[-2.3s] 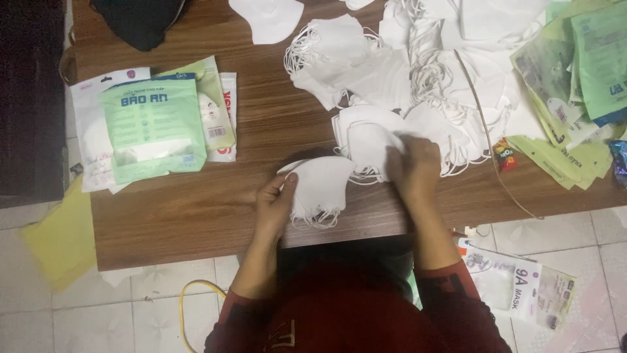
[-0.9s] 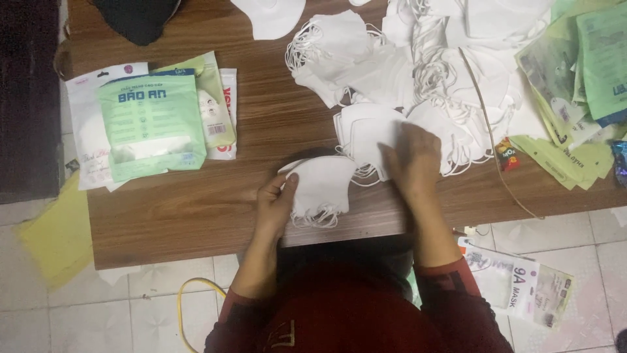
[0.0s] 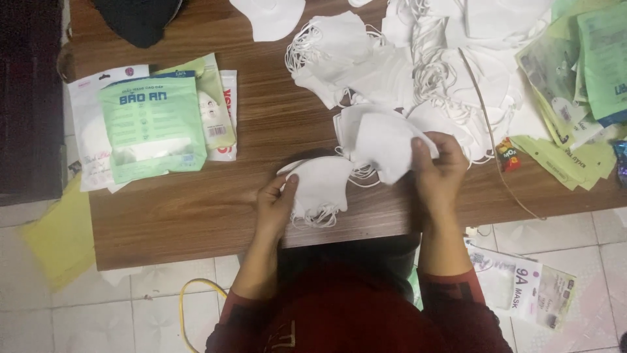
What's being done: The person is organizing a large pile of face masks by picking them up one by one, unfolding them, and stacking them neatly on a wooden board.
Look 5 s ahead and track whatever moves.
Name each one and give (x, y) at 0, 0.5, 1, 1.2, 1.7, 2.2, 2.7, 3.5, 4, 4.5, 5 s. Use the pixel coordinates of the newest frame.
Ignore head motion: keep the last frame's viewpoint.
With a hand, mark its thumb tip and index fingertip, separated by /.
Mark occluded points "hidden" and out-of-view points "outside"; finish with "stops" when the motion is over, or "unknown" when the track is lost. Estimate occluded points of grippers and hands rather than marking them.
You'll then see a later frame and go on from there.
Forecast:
white face mask: (387, 145) (326, 191) (323, 191) (321, 194) (318, 187) (314, 182) hidden hidden hidden hidden hidden
white face mask: hidden (372, 133) (372, 133) (372, 133) (375, 141) (379, 142) (337, 189) (323, 188) (320, 186) (312, 183) hidden
white face mask: hidden hidden hidden hidden hidden hidden (372, 127) (372, 127) (367, 130) (364, 152) (319, 191)
left hand: (292, 182)/(297, 177) (295, 184)/(300, 175) (289, 184)/(298, 180) (298, 182)/(299, 175) (294, 177)/(294, 171) (286, 173)/(289, 166) (301, 175)/(306, 168) (299, 179)/(301, 166) (289, 178)/(295, 169) (291, 173)/(294, 165) (293, 176)/(297, 172)
right hand: (413, 141)/(421, 138) (342, 172)/(342, 165) (342, 171)/(342, 167) (337, 174)/(337, 168) (380, 148)/(393, 123) (379, 151)/(391, 140) (340, 183)/(347, 175) (342, 176)/(347, 165) (375, 140)/(393, 109) (387, 140)/(393, 135) (334, 179)/(338, 172)

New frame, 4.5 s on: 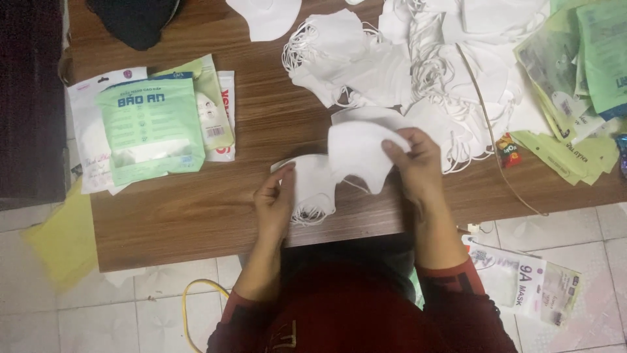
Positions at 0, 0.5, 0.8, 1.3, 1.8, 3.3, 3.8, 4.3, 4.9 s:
white face mask: (363, 153) (318, 193) (320, 193) (320, 191) (318, 191) hidden hidden hidden hidden
white face mask: hidden (364, 132) (364, 132) (360, 133) (373, 135) (316, 193) hidden hidden hidden
white face mask: hidden hidden hidden hidden hidden (359, 135) (340, 180) (320, 196) (318, 194)
right hand: (386, 141)/(393, 136) (334, 180)/(338, 174) (370, 137)/(384, 115) (371, 142)/(382, 120) (376, 142)/(395, 123) (378, 141)/(378, 134) (362, 166)/(363, 156) (353, 154)/(361, 137) (370, 139)/(377, 120)

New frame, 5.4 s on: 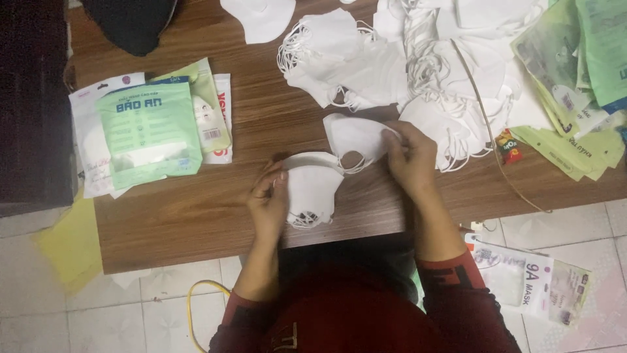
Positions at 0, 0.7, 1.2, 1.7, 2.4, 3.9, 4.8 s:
stack of white masks: (311, 189) (309, 188) (300, 186) (308, 189) (309, 189) (285, 201) (348, 140)
white face mask: (359, 138) (322, 192) (337, 200) (311, 190) (313, 188) hidden hidden
white face mask: hidden (356, 128) (356, 128) (356, 128) (353, 131) (296, 191) hidden
left hand: (283, 171)/(286, 171) (274, 171)/(289, 166) (268, 170)/(282, 170) (270, 171)/(287, 162) (288, 179)/(289, 165) (265, 184)/(268, 181) (254, 173)/(261, 164)
right hand: (388, 134)/(385, 128) (340, 174)/(337, 171) (346, 174)/(343, 168) (334, 167)/(332, 165) (370, 127)/(380, 106) (326, 180)/(326, 166) (357, 144)/(359, 123)

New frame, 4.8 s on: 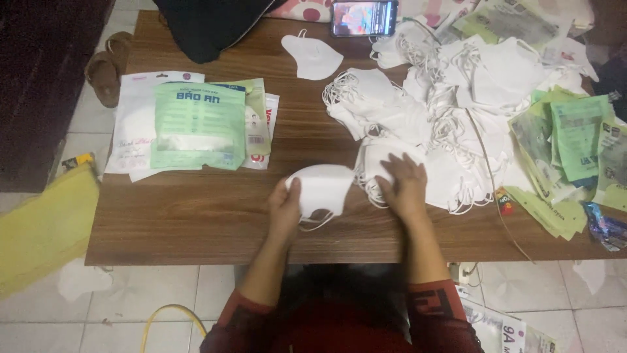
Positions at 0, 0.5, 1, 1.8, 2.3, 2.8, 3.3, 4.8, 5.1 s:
stack of white masks: (385, 165) (369, 157) stops
small stack of white masks: (321, 190) (343, 191) (344, 189) (331, 194) (327, 192) (332, 198) (333, 198) (335, 188) (332, 191)
white face mask: hidden (390, 159) (393, 159) (346, 192) (348, 202) (338, 199) (337, 198) (336, 187) hidden
white face mask: hidden hidden hidden (388, 154) (388, 154) (388, 154) (388, 154) (386, 174) (337, 193)
left hand: (294, 181)/(298, 177) (324, 173)/(327, 168) (320, 172)/(326, 168) (317, 175)/(324, 174) (318, 175)/(324, 174) (317, 176)/(325, 177) (321, 180)/(328, 178) (315, 173)/(319, 169) (313, 172)/(320, 171)
right hand: (376, 179)/(380, 163) (384, 163)/(414, 144) (390, 165)/(411, 153) (343, 199)/(357, 189) (350, 208)/(363, 197) (342, 200)/(352, 198) (340, 197)/(350, 195) (409, 165)/(417, 163) (350, 185)/(354, 180)

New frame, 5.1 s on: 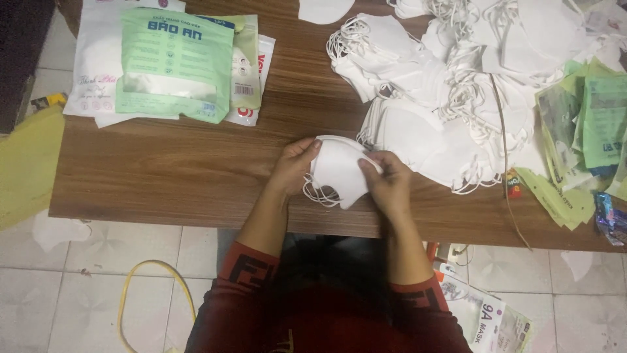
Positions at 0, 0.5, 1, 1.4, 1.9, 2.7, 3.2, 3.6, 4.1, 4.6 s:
white face mask: (408, 130) (408, 130) (405, 131) (404, 134) (354, 166) (345, 170) (345, 171) hidden hidden hidden
white face mask: hidden hidden hidden hidden (410, 127) (402, 130) (411, 134) (357, 173) (342, 176) (346, 176)
left hand: (316, 144)/(324, 143) (319, 149)/(327, 146) (309, 141)/(318, 135) (321, 151)/(320, 126) (316, 146)/(323, 143) (322, 148)/(325, 147) stops
right hand: (357, 162)/(363, 157) (362, 158)/(368, 154) (409, 138)/(436, 117) (415, 133)/(428, 125) (364, 157)/(376, 143) (404, 141)/(427, 119) (429, 135)/(439, 129) (366, 163)/(375, 155) (358, 165)/(366, 158) (412, 148)/(431, 130)

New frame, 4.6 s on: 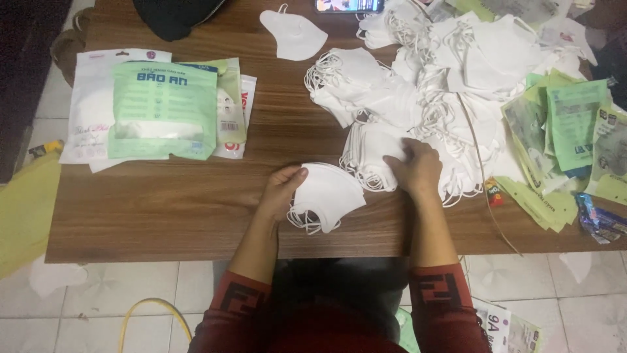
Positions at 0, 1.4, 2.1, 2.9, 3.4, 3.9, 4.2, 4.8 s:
white face mask: (383, 150) (339, 194) (334, 187) (328, 194) (332, 195) (332, 193) hidden hidden
white face mask: hidden (385, 145) (385, 145) (385, 145) (377, 143) (386, 149) (331, 195) (330, 195)
right hand: (389, 162)/(405, 144) (350, 183)/(352, 181) (350, 178)/(351, 173) (342, 183)/(353, 169) (384, 148)/(403, 125) (412, 148)/(419, 144) (353, 183)/(356, 175) (377, 152)/(399, 124)

